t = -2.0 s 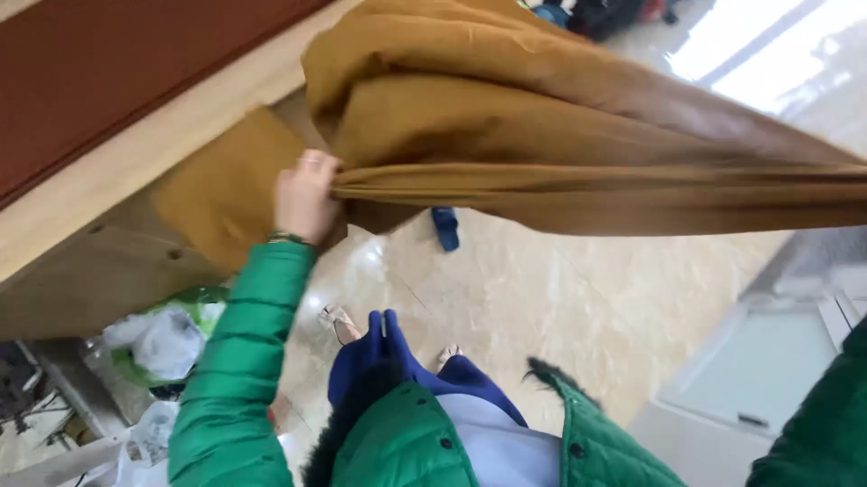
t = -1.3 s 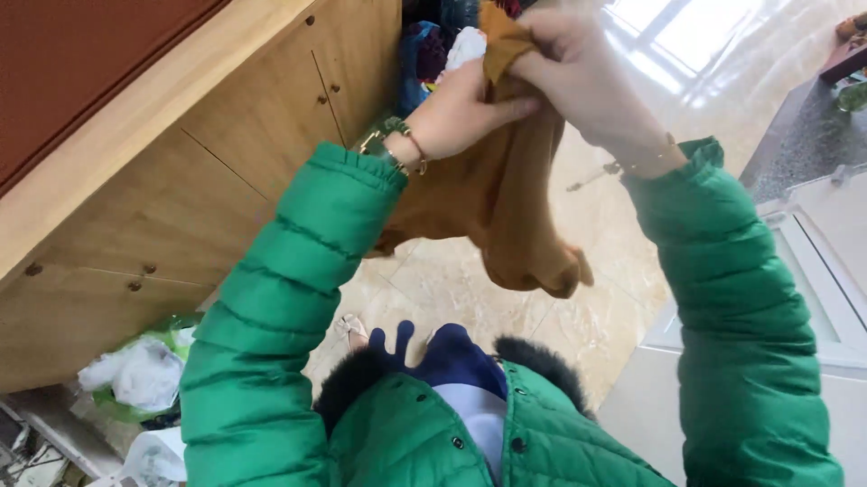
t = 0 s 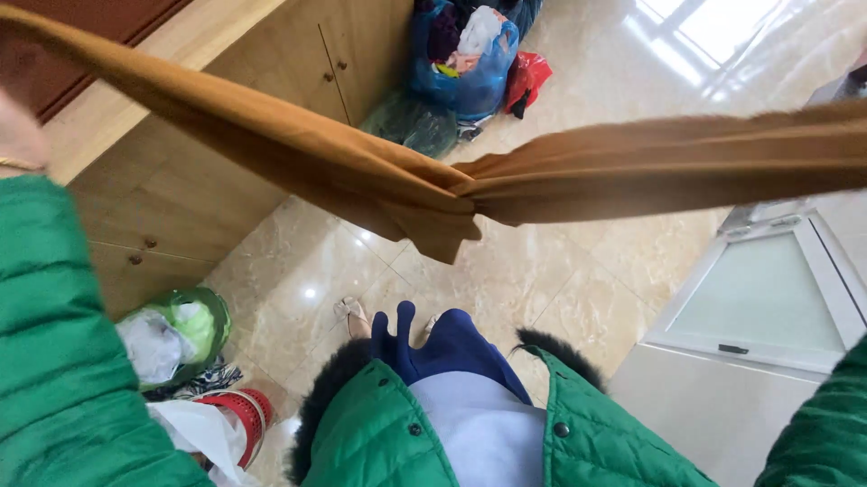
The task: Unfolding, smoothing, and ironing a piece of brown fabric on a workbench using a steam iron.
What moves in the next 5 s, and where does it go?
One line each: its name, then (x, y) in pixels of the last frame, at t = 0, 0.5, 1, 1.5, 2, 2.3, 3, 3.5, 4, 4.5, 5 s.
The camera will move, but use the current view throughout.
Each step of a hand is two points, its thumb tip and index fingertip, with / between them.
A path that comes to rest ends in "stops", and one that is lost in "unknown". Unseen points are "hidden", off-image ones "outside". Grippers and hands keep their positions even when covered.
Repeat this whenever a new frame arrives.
mustard-brown fabric: (478, 176) (440, 212) (416, 192) (370, 168) (408, 197) (425, 212) (455, 192) (446, 210) (437, 202) (446, 215) (443, 218)

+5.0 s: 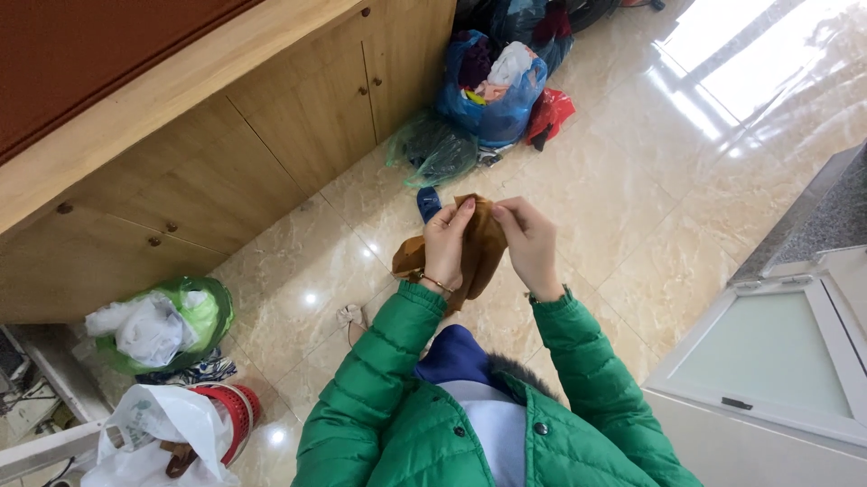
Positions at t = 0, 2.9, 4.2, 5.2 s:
mustard-brown fabric: (478, 248) (409, 235) (498, 215) (13, 66)
left hand: (473, 200)/(477, 203) outside (332, 377)/(332, 309) outside
right hand: (493, 204)/(489, 208) (808, 282)/(812, 258) (741, 90)/(732, 57) outside

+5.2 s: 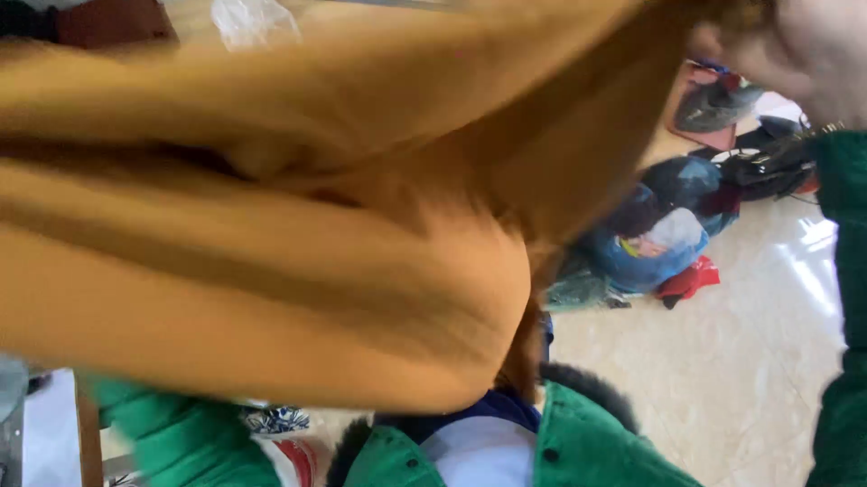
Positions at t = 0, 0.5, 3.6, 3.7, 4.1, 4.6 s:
mustard-brown fabric: (352, 216) (420, 193) (333, 54) (334, 57) (352, 113) (352, 141)
left hand: (173, 321)/(205, 310) (178, 291)/(215, 287) (2, 162)/(25, 168) (72, 222)/(74, 215) (219, 239)/(221, 252) (199, 301)/(199, 293)
right hand: (750, 1)/(730, 3) (398, 10)/outside unknown

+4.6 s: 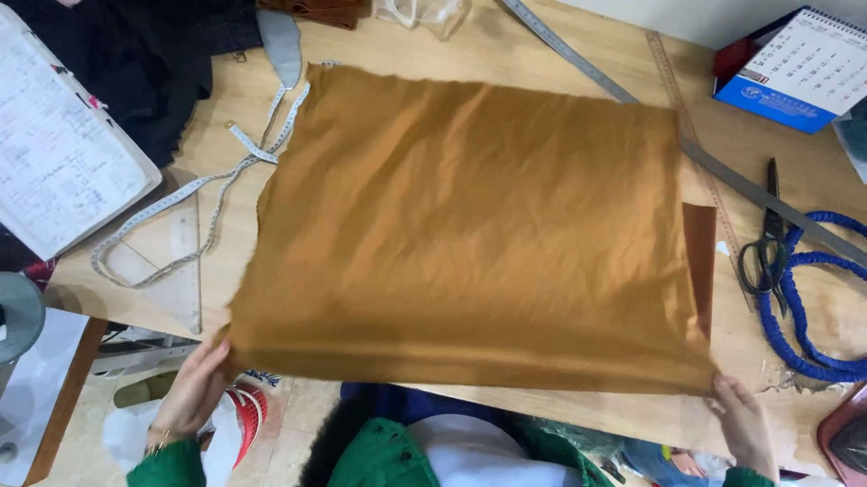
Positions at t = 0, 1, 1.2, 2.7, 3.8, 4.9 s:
mustard-brown fabric: (474, 237) (452, 293) (451, 293) (435, 287) stops
right hand: (718, 377)/(715, 381) (675, 452)/(669, 452) (667, 458)/(659, 458) (672, 331)/(685, 330) (589, 319)/(599, 311) (708, 237)/(729, 220)

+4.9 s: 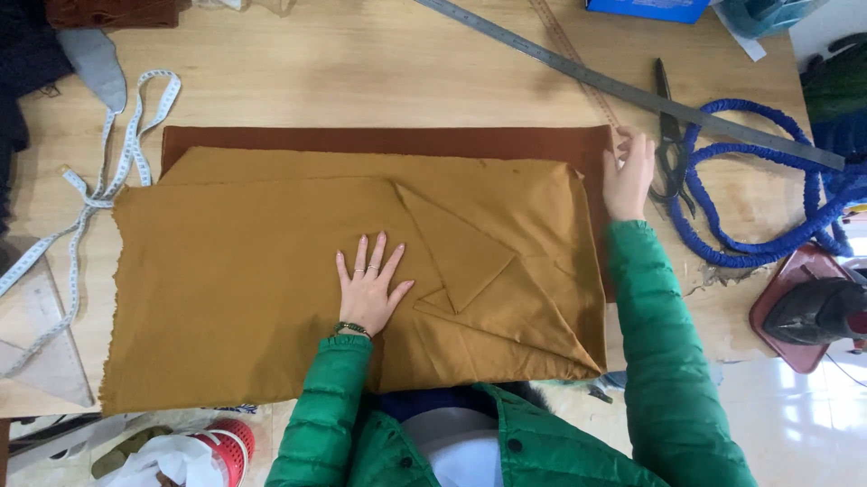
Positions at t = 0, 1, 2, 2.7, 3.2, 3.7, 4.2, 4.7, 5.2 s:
mustard-brown fabric: (352, 277) (355, 283) (354, 276) (356, 275) (390, 271) (388, 272) (385, 277) (378, 283) (393, 278)
white measuring tape: (92, 203) (92, 203) (92, 203) (92, 203) (104, 213) outside outside stops
left hand: (413, 283)/(404, 246) (544, 301)/(550, 265) (539, 295)/(551, 258) (294, 308)/(272, 285) (146, 185)/(92, 193) outside (239, 217)/(231, 189) (205, 190)/(205, 193) (223, 183)/(208, 177)
right hand: (608, 152)/(621, 129) (594, 146)/(587, 141) (588, 168)/(586, 163) (464, 339)/(462, 294) (485, 314)/(480, 297) (504, 316)/(498, 302) (605, 235)/(609, 229) (590, 227)/(591, 218) (568, 195)/(597, 180)

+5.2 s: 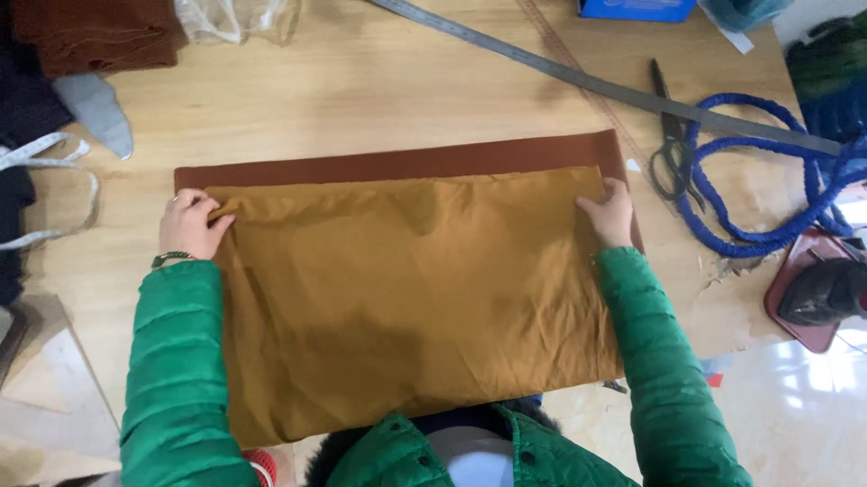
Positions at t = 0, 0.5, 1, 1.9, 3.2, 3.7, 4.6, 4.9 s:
mustard-brown fabric: (413, 295) (463, 286) (481, 283) (454, 283) (448, 291) (457, 285) (442, 299) (444, 298)
left hand: (232, 215)/(217, 211) (281, 225)/(260, 208) (302, 218)/(241, 196) (237, 225)/(174, 185) (246, 276)/(255, 271) (180, 223)/(175, 218) (240, 230)/(233, 217) (238, 239)/(233, 218)
right hand: (577, 197)/(603, 180) (671, 198)/(687, 195) (682, 198)/(694, 194) (639, 183)/(657, 169) (693, 228)/(692, 217) (730, 179)/(730, 184) (609, 221)/(603, 199) (670, 174)/(677, 154)

